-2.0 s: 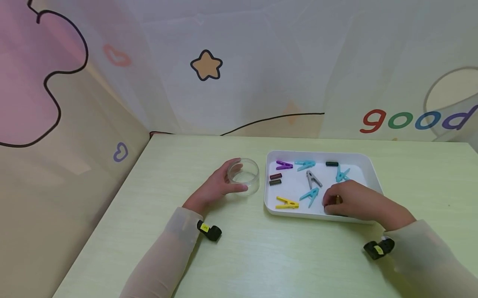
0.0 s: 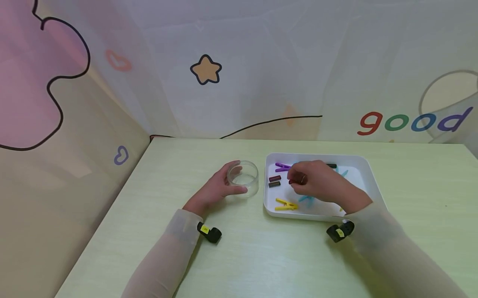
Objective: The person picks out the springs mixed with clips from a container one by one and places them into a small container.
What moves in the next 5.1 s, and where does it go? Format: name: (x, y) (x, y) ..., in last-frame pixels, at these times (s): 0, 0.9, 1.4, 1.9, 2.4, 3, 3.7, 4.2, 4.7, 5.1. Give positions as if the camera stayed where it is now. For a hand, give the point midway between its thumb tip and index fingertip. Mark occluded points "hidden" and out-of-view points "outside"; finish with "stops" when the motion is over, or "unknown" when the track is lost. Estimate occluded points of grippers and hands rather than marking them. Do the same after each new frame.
red coil spring: (294, 181) (283, 177) (279, 174) (273, 173) (268, 171) (264, 170) (258, 168) (253, 170) (250, 172) (250, 174)
right hand: (290, 184) (279, 179) (274, 176) (270, 174) (265, 173) (262, 170) (257, 169) (252, 170) (249, 172) (249, 174)

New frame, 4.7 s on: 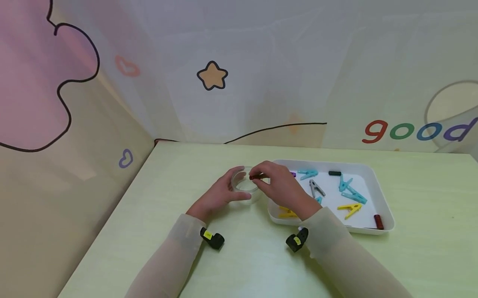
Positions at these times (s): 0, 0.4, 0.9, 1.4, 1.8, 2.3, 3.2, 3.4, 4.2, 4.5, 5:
red coil spring: (255, 177) (254, 179) (259, 194) stops
right hand: (253, 178) (253, 179) (254, 179) (258, 177) (261, 175) (266, 175) (271, 181) (272, 182) (272, 189) stops

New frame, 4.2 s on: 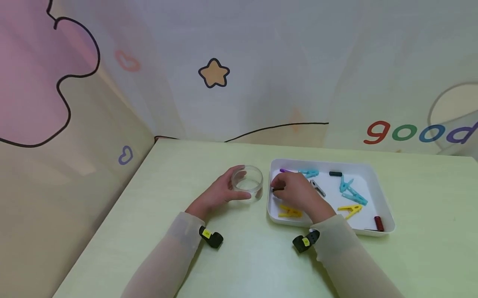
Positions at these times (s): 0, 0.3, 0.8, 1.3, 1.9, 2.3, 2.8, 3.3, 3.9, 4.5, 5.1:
olive green coil spring: (278, 190) (278, 189) (278, 190) (278, 190) (277, 183) (277, 183) (278, 187) (279, 186) (278, 178) (275, 175) (268, 175)
right hand: (272, 188) (273, 189) (274, 188) (274, 188) (273, 182) (273, 182) (274, 188) (274, 188) (271, 179) (266, 173) (261, 173)

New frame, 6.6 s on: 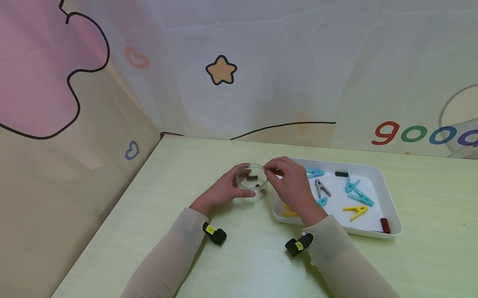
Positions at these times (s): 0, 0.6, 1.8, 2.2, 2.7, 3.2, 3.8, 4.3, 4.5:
right hand: (265, 169) (271, 165) (277, 168) (277, 171) (278, 174) (278, 177) (278, 181) (278, 183) (278, 185)

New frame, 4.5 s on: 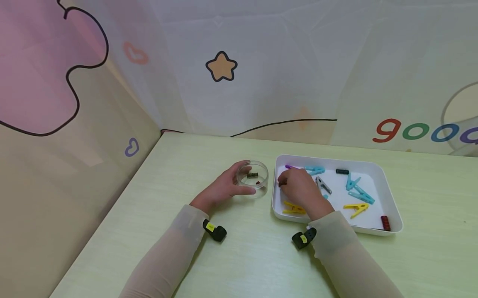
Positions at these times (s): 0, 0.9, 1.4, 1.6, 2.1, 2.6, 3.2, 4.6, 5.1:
brown coil spring: (282, 184) (282, 184) (282, 183) (283, 181) (282, 178) (282, 174) (282, 172) (278, 170) (275, 170)
right hand: (278, 182) (277, 184) (278, 181) (278, 180) (276, 176) (276, 174) (275, 170) (269, 169) (267, 169)

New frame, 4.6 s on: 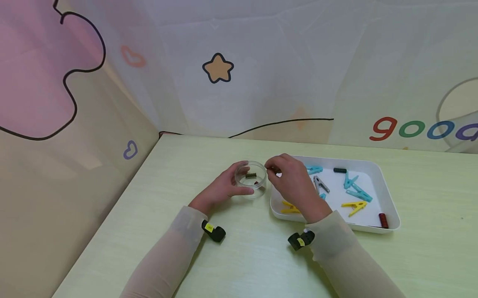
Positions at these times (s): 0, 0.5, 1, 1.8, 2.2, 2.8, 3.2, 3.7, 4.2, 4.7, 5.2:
brown coil spring: (274, 170) (271, 170) (268, 171) (265, 176) (263, 178) (251, 193) stops
right hand: (267, 169) (265, 169) (262, 171) (257, 175) (257, 177) (257, 177) (257, 176) (256, 176) (260, 173) (266, 172) (268, 173)

